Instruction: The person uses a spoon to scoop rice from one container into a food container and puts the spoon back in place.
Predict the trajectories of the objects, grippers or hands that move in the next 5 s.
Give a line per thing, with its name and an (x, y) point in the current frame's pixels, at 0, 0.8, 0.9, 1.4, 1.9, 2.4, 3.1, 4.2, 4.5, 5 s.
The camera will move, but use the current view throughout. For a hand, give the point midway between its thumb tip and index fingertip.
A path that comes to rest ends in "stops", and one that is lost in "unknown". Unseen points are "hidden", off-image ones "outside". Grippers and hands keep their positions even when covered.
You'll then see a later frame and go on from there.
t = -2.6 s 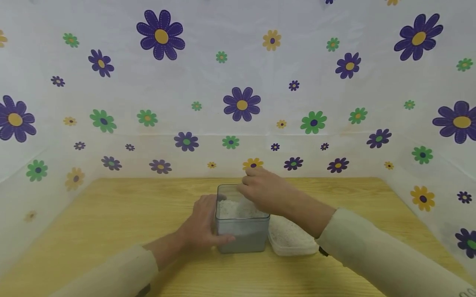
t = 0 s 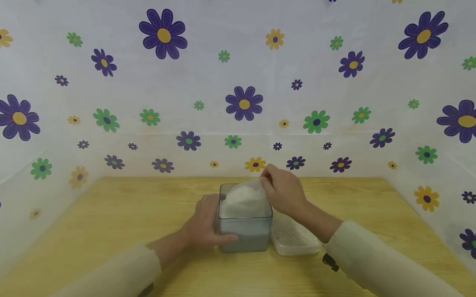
translucent plastic scoop: (246, 196) (276, 182) (283, 183) (313, 197) (334, 208) (334, 208) (313, 207) (289, 180) (273, 184) (254, 198)
right hand: (254, 177) (282, 170) (287, 170) (315, 182) (332, 192) (334, 192) (314, 192) (294, 164) (278, 167) (264, 180)

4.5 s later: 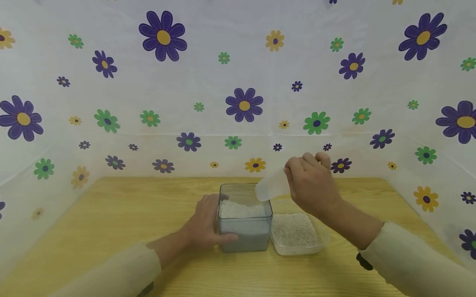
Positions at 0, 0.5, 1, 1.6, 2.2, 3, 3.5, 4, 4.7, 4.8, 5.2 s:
translucent plastic scoop: (273, 186) (254, 200) (248, 198) (239, 206) (240, 208) (239, 205) (240, 204) (241, 201) (242, 196) stops
right hand: (278, 168) (263, 181) (249, 179) (231, 189) (230, 196) (231, 190) (235, 186) (241, 180) (246, 175) stops

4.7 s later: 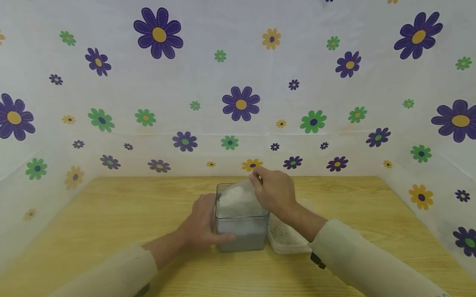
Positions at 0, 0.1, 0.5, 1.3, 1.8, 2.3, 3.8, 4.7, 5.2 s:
translucent plastic scoop: (239, 195) (239, 194) (239, 193) (257, 181) (289, 184) (308, 198) (318, 214) (275, 172) (244, 196)
right hand: (243, 174) (244, 174) (245, 174) (263, 169) (291, 171) (307, 182) (311, 190) (276, 155) (244, 177)

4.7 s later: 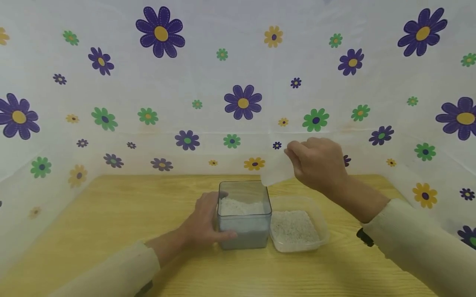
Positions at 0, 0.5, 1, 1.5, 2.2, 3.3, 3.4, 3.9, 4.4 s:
translucent plastic scoop: (277, 171) (246, 195) (237, 205) (239, 205) (239, 202) (242, 198) (244, 198) (252, 186) (274, 178)
right hand: (278, 153) (246, 175) (230, 195) (231, 190) (234, 182) (244, 178) (247, 176) (257, 169) (279, 164)

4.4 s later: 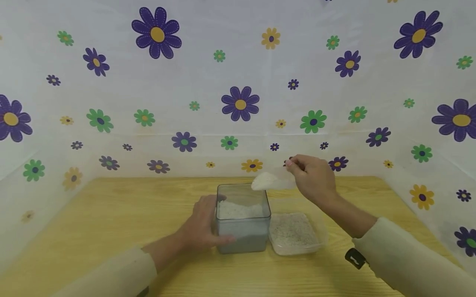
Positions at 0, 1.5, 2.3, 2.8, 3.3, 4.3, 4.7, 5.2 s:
translucent plastic scoop: (272, 180) (310, 201) (297, 222) (301, 225) (291, 178) (249, 208) stops
right hand: (277, 166) (309, 184) (292, 199) (291, 199) (291, 161) (249, 192) (244, 200) (246, 197)

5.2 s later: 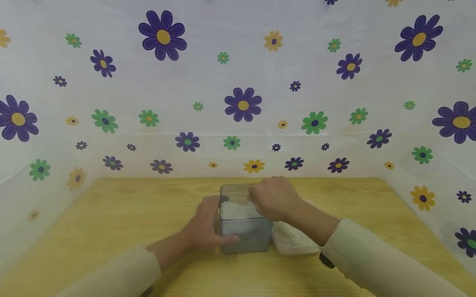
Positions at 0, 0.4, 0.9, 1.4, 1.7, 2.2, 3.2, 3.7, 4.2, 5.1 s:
translucent plastic scoop: (251, 209) (250, 207) (246, 206) (245, 206) (245, 205) (244, 203) (262, 186) (293, 181) (323, 192) (338, 208)
right hand: (248, 197) (245, 194) (243, 191) (243, 190) (242, 188) (246, 186) (268, 170) (295, 167) (322, 178) (337, 188)

